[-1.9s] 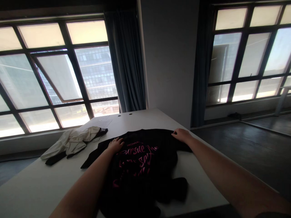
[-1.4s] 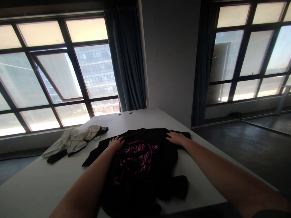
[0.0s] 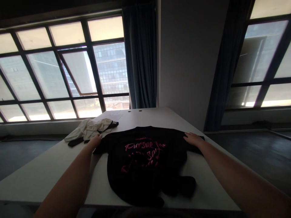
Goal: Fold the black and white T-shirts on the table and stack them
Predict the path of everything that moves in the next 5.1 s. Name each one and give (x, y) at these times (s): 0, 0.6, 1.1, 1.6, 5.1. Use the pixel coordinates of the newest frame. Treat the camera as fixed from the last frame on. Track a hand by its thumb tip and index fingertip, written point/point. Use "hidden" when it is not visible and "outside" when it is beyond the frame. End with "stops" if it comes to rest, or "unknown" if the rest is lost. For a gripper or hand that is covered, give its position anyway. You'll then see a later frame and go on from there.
left hand: (104, 137)/(102, 138) (105, 137)/(103, 135) (95, 135)/(93, 132) (114, 142)/(115, 138) (108, 140)/(105, 140)
right hand: (183, 137)/(185, 133) (183, 137)/(184, 133) (183, 137)/(184, 133) (175, 138)/(176, 134) (193, 134)/(193, 130)

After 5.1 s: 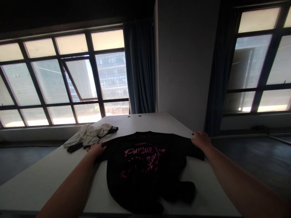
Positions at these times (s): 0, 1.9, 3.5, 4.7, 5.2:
left hand: (108, 146)/(105, 145) (113, 149)/(113, 142) unknown
right hand: (192, 139)/(192, 135) (178, 143)/(177, 138) (177, 141)/(176, 138) (185, 141)/(189, 139) (197, 141)/(197, 138)

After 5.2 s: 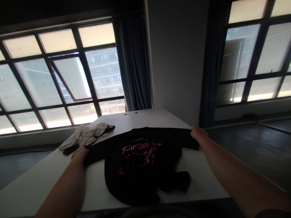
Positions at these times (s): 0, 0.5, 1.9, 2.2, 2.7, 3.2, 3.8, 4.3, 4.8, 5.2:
right hand: (192, 132)/(191, 130) (187, 133)/(186, 129) (162, 134)/(163, 130) (162, 132)/(163, 130) (163, 129)/(165, 127) (167, 135)/(166, 133) (165, 140)/(164, 139) (165, 139)/(165, 140) (163, 164)/(168, 162) (172, 174)/(169, 172)

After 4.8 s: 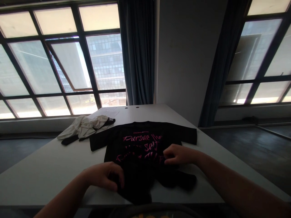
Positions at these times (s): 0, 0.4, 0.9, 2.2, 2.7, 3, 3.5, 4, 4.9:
black T-shirt with pink lettering: (142, 157) (142, 159) (144, 167) (146, 165) (147, 165) (146, 164) (145, 161) (145, 159) (145, 158)
left hand: (120, 190)/(122, 186) (117, 175)/(118, 176) (98, 159)/(106, 163) (124, 130)/(121, 127) (125, 127)/(122, 125) (125, 126)/(123, 123) (115, 130)/(115, 127) (107, 133)/(106, 133) (142, 155)/(140, 156)
right hand: (166, 163)/(171, 161) (175, 174)/(171, 171) (179, 163)/(182, 164) (162, 128)/(165, 124) (161, 125)/(165, 121) unknown

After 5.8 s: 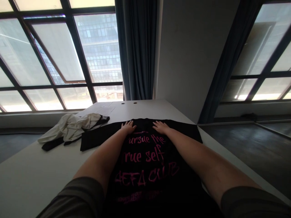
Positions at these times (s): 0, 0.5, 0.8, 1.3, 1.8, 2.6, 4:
left hand: (136, 125)/(134, 121) (125, 126)/(125, 123) (109, 131)/(110, 127) (97, 134)/(96, 133) (87, 135)/(81, 134) (86, 131)/(82, 131) unknown
right hand: (152, 126)/(153, 122) (165, 123)/(167, 120) (178, 125)/(177, 123) (190, 127)/(194, 127) unknown

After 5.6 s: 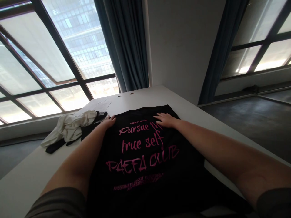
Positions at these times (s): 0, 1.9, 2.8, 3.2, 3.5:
right hand: (155, 122)/(154, 116) (155, 123)/(154, 116) (155, 123)/(154, 116) (158, 118)/(156, 116) (171, 116)/(170, 111)

